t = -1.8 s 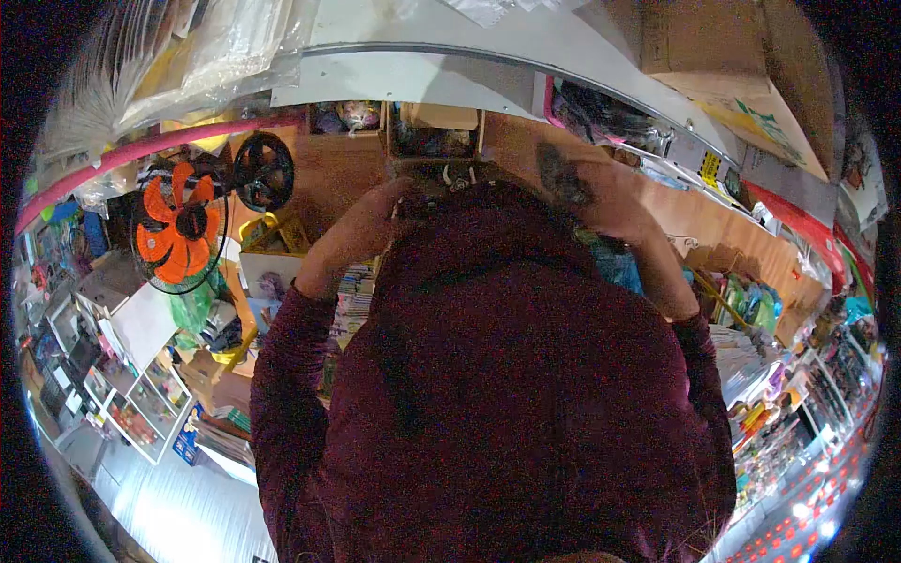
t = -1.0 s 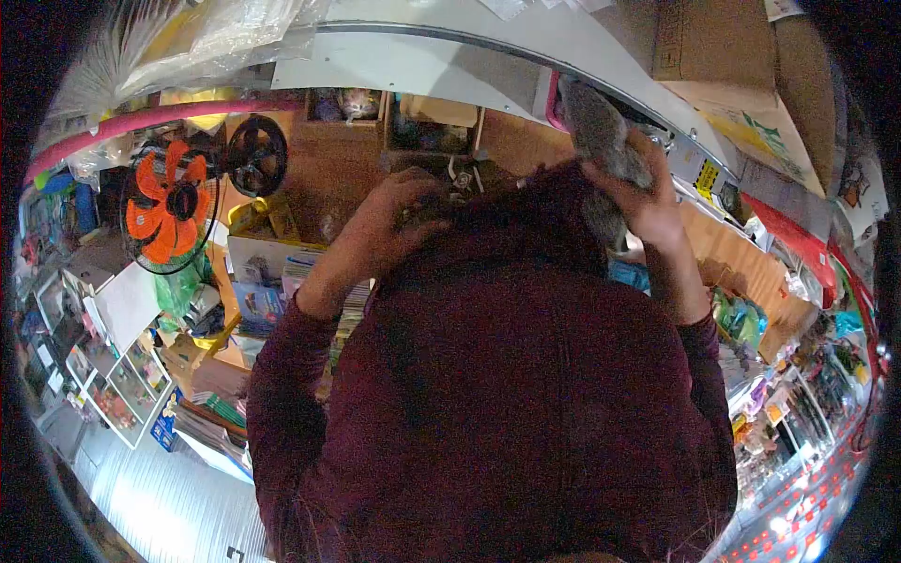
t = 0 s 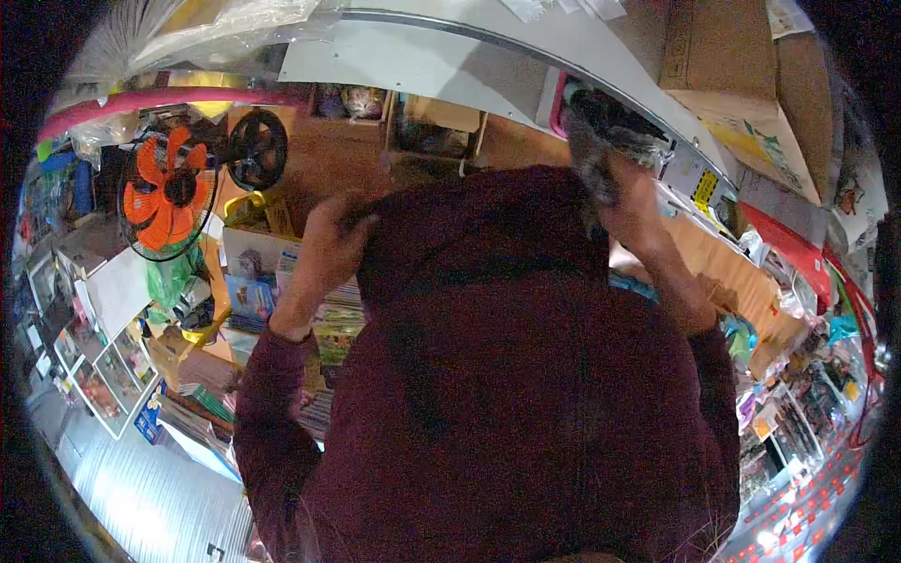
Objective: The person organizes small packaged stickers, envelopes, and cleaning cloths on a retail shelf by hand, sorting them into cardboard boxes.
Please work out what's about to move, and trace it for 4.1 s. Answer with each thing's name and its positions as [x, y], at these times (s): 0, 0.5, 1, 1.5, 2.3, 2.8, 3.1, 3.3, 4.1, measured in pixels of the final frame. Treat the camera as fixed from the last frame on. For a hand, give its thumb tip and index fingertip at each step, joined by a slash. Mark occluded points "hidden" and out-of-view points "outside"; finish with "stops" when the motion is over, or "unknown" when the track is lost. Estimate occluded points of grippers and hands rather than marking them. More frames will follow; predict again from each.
gray cleaning cloth: [594, 166] [591, 184] [597, 153] [659, 188] [803, 164] outside outside outside hidden
yellow decoration packet with polka-dot header: hidden hidden outside outside outside outside outside outside [545, 6]
left hand: [373, 223]/[374, 203] [360, 234]/[360, 236] [389, 108]/[392, 71] outside outside [434, 4]/outside outside outside [479, 56]/[507, 42]
right hand: [600, 189]/[598, 158] [579, 173]/[590, 153] [583, 148]/[601, 124] [650, 185]/[659, 148] [806, 132]/[814, 113] [447, 18]/outside outside [490, 60]/[459, 9] [749, 120]/[795, 59]

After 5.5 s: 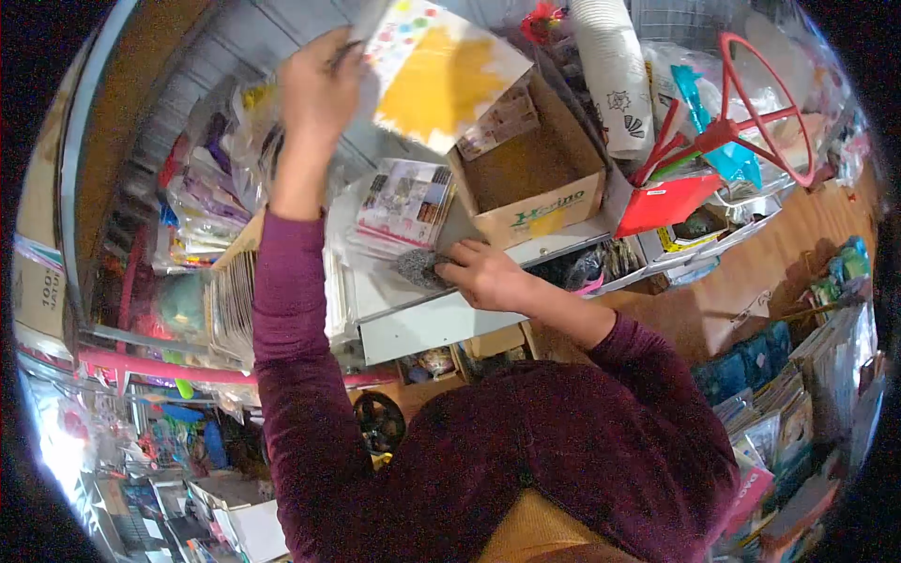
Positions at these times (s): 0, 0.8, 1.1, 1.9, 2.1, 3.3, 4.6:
gray cleaning cloth: [420, 267] [422, 262] [423, 263] [424, 263] [425, 263] [389, 215] [383, 291]
yellow decoration packet with polka-dot header: [436, 77] [494, 106] [493, 112] [483, 124] stops
dark gray decoration packet with pink header: [405, 201] [405, 201] [405, 201] [403, 200] [401, 203] [379, 272] [427, 286]
left hand: [359, 48]/[350, 30] [478, 62]/[486, 44] [480, 69]/[491, 43] [365, 233]/[359, 210] [365, 239]/[366, 222] [371, 304]/[361, 296] [407, 340]/[406, 336]
right hand: [461, 285]/[447, 272] [458, 286]/[443, 269] [458, 285]/[443, 268] [460, 282]/[438, 265] [466, 281]/[440, 265] [399, 241]/[383, 223] [407, 323]/[375, 308]

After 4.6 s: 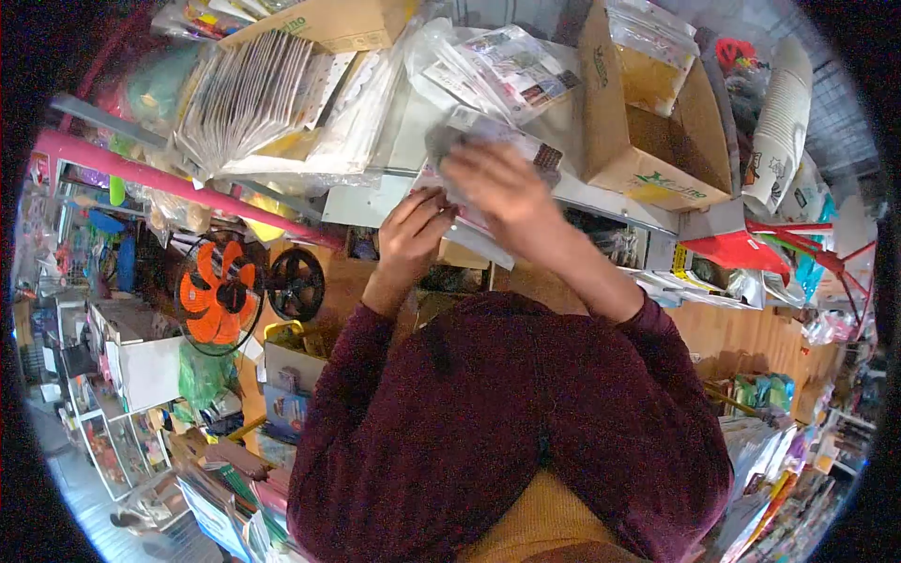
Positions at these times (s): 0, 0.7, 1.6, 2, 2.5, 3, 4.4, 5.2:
gray cleaning cloth: [472, 152] [500, 135] [512, 143] [517, 145] [519, 147] [513, 147] [444, 98] [483, 106]
dark gray decoration packet with pink header: [490, 172] [449, 209] [665, 40] [667, 69] [654, 68] stops
bunch of silver and yellow decoration packets: [515, 68] [515, 68] [515, 68] [515, 68] [515, 68] [524, 71] [470, 117] [455, 127]
left hand: [442, 220]/[448, 215] [393, 211]/[402, 204] outside [674, 34]/[686, 21] [639, 21]/outside [477, 90]/[499, 76] [425, 134]/[417, 100] [427, 139]/[419, 110]
right hand: [474, 202]/[453, 166] [514, 170]/[504, 147] [515, 174]/[509, 157] [514, 178]/[509, 158] [512, 173]/[507, 152] [508, 177]/[500, 148] [457, 132]/[445, 95] [496, 149]/[483, 112]

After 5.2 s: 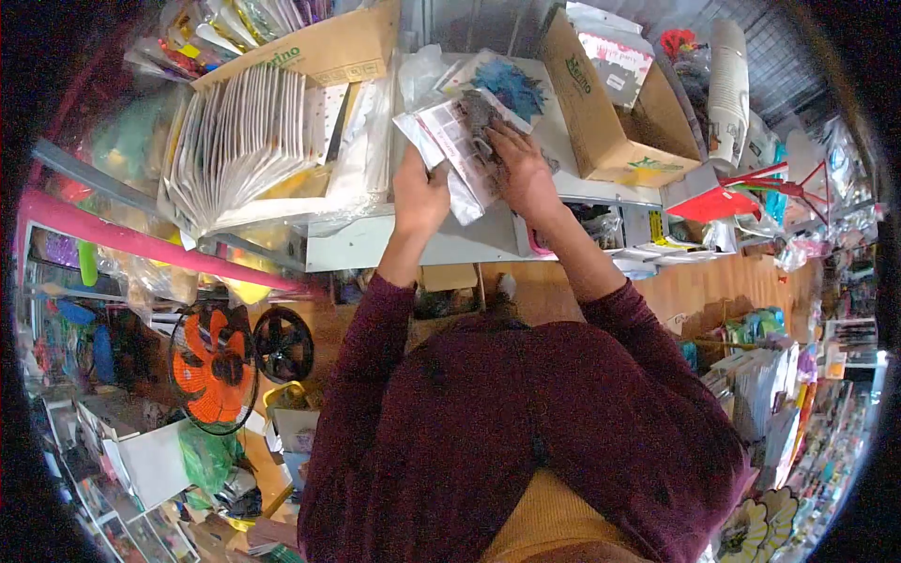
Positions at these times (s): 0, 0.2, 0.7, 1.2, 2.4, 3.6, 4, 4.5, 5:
gray cleaning cloth: [490, 124] [565, 128] [437, 170] [520, 110] [540, 130] [472, 197] [502, 141] [472, 250] [576, 225]
bunch of silver and yellow decoration packets: [462, 148] [449, 66] [489, 158] [477, 173] [483, 175] [458, 224] [461, 212] [457, 212] [463, 137]
left hand: [442, 162]/[429, 135] [405, 161]/[407, 127] [454, 224]/[457, 211] [450, 221]/[459, 210] [445, 205]/[460, 206] [471, 236]/[473, 214] [468, 236]/[470, 209] [464, 227]/[468, 218] [399, 113]/[392, 119]
right hand: [507, 162]/[491, 130] [588, 121]/[590, 100] [468, 205]/[446, 174] [539, 117]/[529, 94] [552, 133]/[557, 116] [473, 226]/[447, 196] [520, 165]/[507, 139] [478, 277]/[438, 268] [607, 236]/[589, 209]

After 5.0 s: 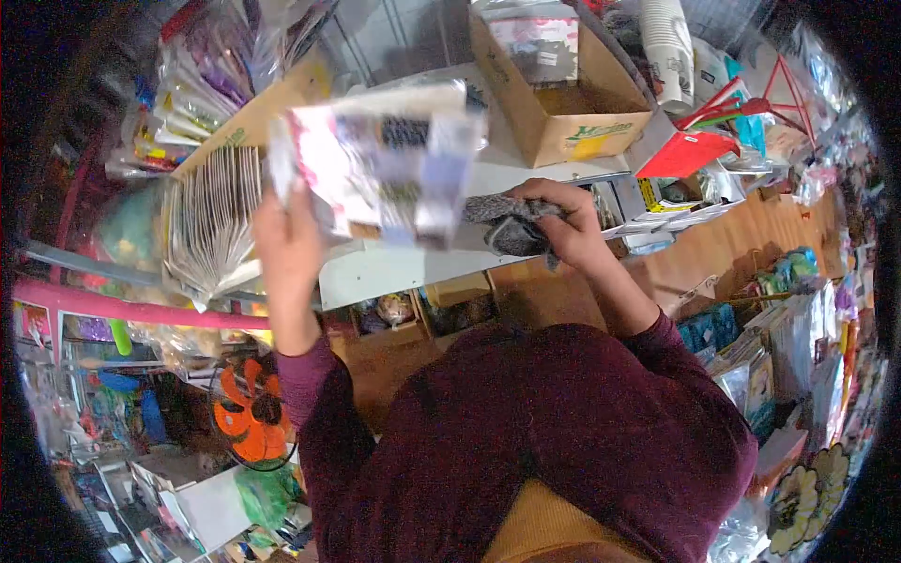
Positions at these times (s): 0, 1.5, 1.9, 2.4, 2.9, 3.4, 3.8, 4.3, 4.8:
gray cleaning cloth: [507, 221] [462, 188] [463, 190] [460, 191] [455, 194] stops
bunch of silver and yellow decoration packets: [383, 169] [558, 42] [550, 67] stops
bunch of blue and silver decoration packets: [435, 108] [435, 108] [435, 108] [435, 108] [436, 114] [423, 124] [423, 125] [414, 111] [425, 131]
left hand: [298, 177]/[303, 180] outside [534, 19]/[543, 0] [474, 29]/outside [412, 121]/[421, 112] [379, 152]/[398, 133] [379, 149]/[395, 130] [382, 109]/[379, 93] [398, 81]/[396, 61]
right hand: [546, 223]/[514, 202] [484, 200]/[472, 177] [487, 201]/[473, 179] stops

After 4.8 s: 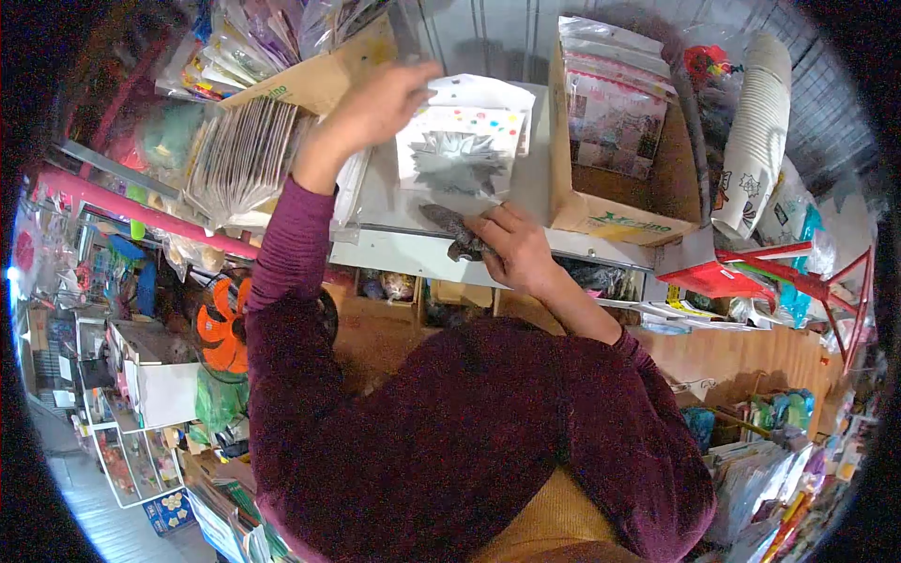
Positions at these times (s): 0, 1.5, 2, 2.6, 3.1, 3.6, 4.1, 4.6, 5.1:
gray cleaning cloth: [455, 232] [461, 231] [457, 235] [421, 138] [439, 160] [444, 215] [401, 162] [431, 174] [412, 222]
bunch of blue and silver decoration packets: [459, 148] [466, 172] [461, 108] [458, 179] [463, 188] [475, 171] [466, 195] [477, 165] [484, 168]
left hand: [433, 94]/[439, 71] [454, 139]/[453, 116] [405, 89]/[409, 74] [397, 172]/[394, 166] [400, 176]/[402, 165] [404, 174]/[406, 165] [406, 171]/[412, 166] [392, 173]/[400, 172] [401, 160]/[404, 167]
right hand: [487, 251]/[472, 222] [489, 253]/[471, 223] [492, 256]/[474, 226] [456, 161]/[439, 118] [424, 185]/[408, 153] [450, 254]/[422, 227] [428, 179]/[407, 149] [423, 199]/[409, 173] [450, 252]/[420, 225]

